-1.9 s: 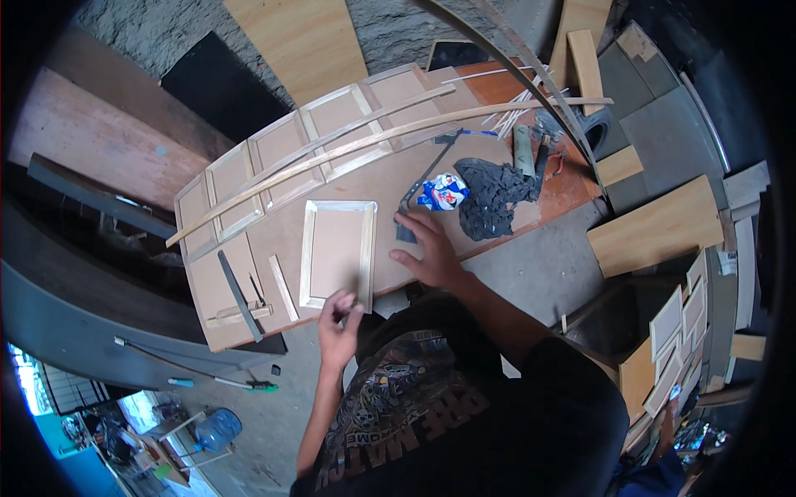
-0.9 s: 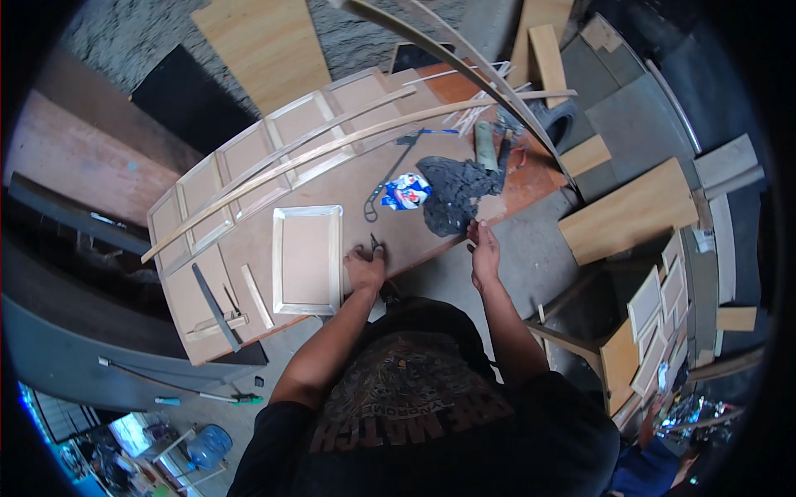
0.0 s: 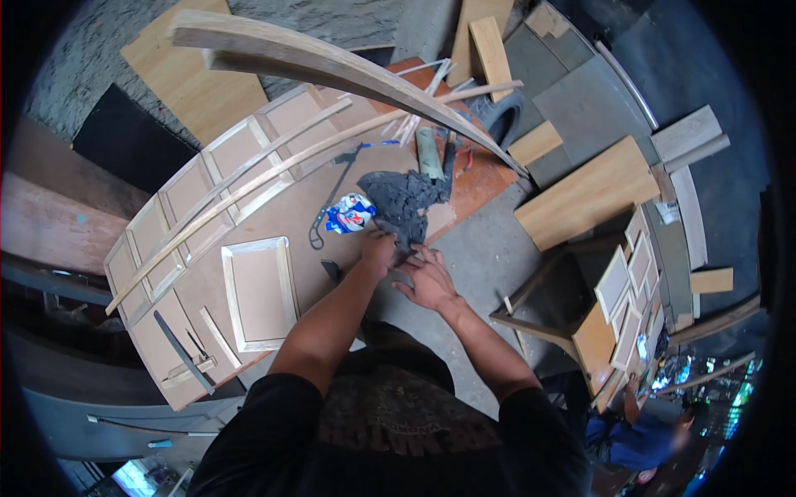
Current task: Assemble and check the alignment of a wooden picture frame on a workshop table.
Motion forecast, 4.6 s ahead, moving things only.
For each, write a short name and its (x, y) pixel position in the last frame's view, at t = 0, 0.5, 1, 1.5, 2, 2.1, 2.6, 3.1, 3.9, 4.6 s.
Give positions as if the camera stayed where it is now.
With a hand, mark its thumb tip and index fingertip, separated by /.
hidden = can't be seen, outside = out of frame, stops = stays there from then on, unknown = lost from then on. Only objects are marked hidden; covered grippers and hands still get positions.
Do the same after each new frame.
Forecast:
crumpled gray rag: (399, 205) (403, 195) (401, 194) (399, 194) (396, 193) (395, 192) (395, 194) (395, 188) (404, 193) (404, 193)
left hand: (396, 236)/(397, 235) (415, 229)/(413, 227) (407, 225)/(408, 221) (388, 221)/(390, 221) (402, 223)/(400, 219) (402, 221)/(400, 217) (376, 241)/(372, 232) (312, 312)/(307, 302) (275, 359)/(264, 352) (288, 340)/(293, 341)
right hand: (400, 282)/(400, 264) (413, 270)/(413, 242) (411, 271)/(406, 237) (402, 268)/(405, 244) (404, 265)/(406, 236) (403, 264)/(405, 234) (405, 233)/(414, 207) (403, 203)/(414, 183) (337, 273)/(343, 258) (330, 275)/(332, 265)

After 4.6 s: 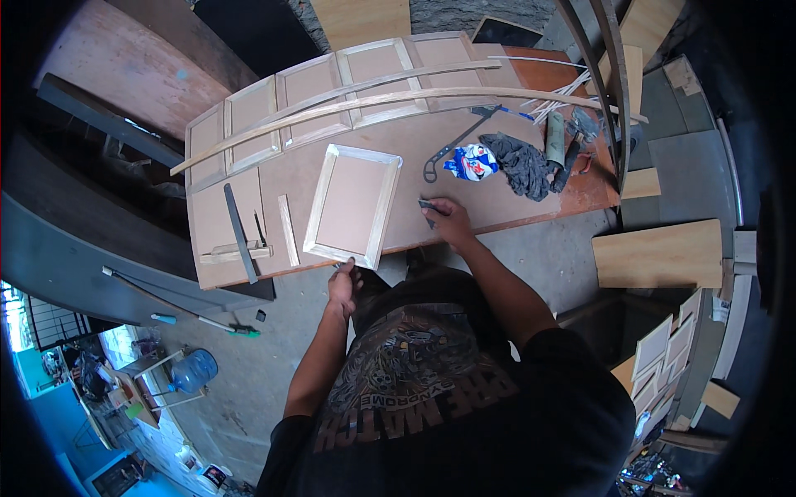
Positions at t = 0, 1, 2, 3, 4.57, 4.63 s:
small dark gray scraper: (429, 209) (419, 174) (426, 167) (424, 170) stops
left hand: (353, 260)/(355, 263) (344, 265)/(344, 267) (375, 239)/(351, 212) (385, 233)/(373, 203) stops
right hand: (424, 212)/(428, 203) (413, 176)/(418, 168) (430, 163)/(426, 173) (413, 172)/(421, 165) stops

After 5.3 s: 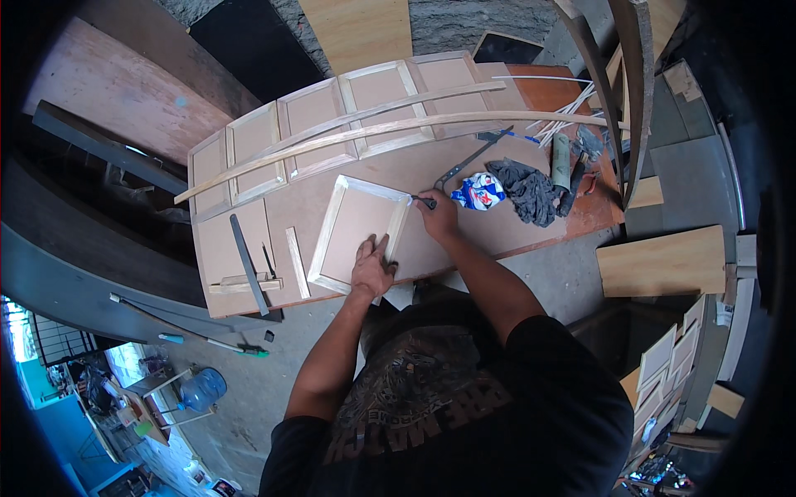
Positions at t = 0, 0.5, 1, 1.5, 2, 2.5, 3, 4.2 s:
small dark gray scraper: (425, 201) (426, 202) (425, 204) (425, 204) (424, 205) (425, 206) (424, 209) (536, 219)
right hand: (417, 202)/(423, 195) (417, 203)/(423, 197) (416, 204)/(422, 198) (416, 206)/(421, 198) (416, 206)/(421, 199) (416, 207)/(421, 200) (415, 210)/(420, 204) (528, 209)/(534, 208)

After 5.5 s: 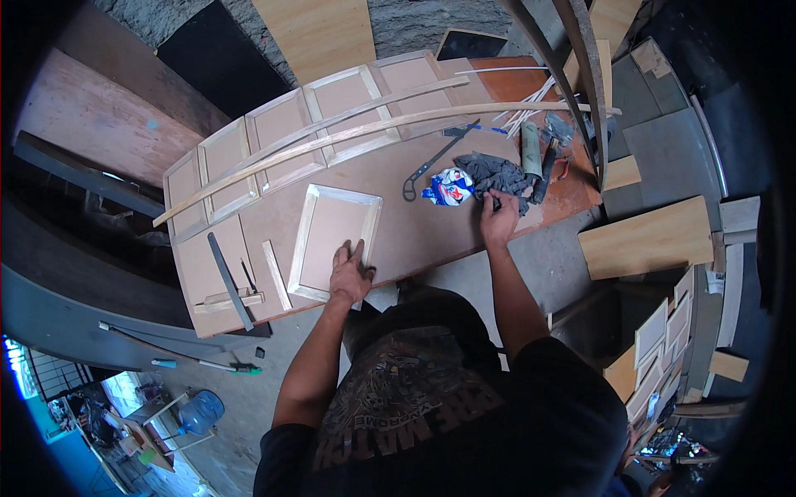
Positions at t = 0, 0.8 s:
small dark gray scraper: (495, 201) (512, 196)

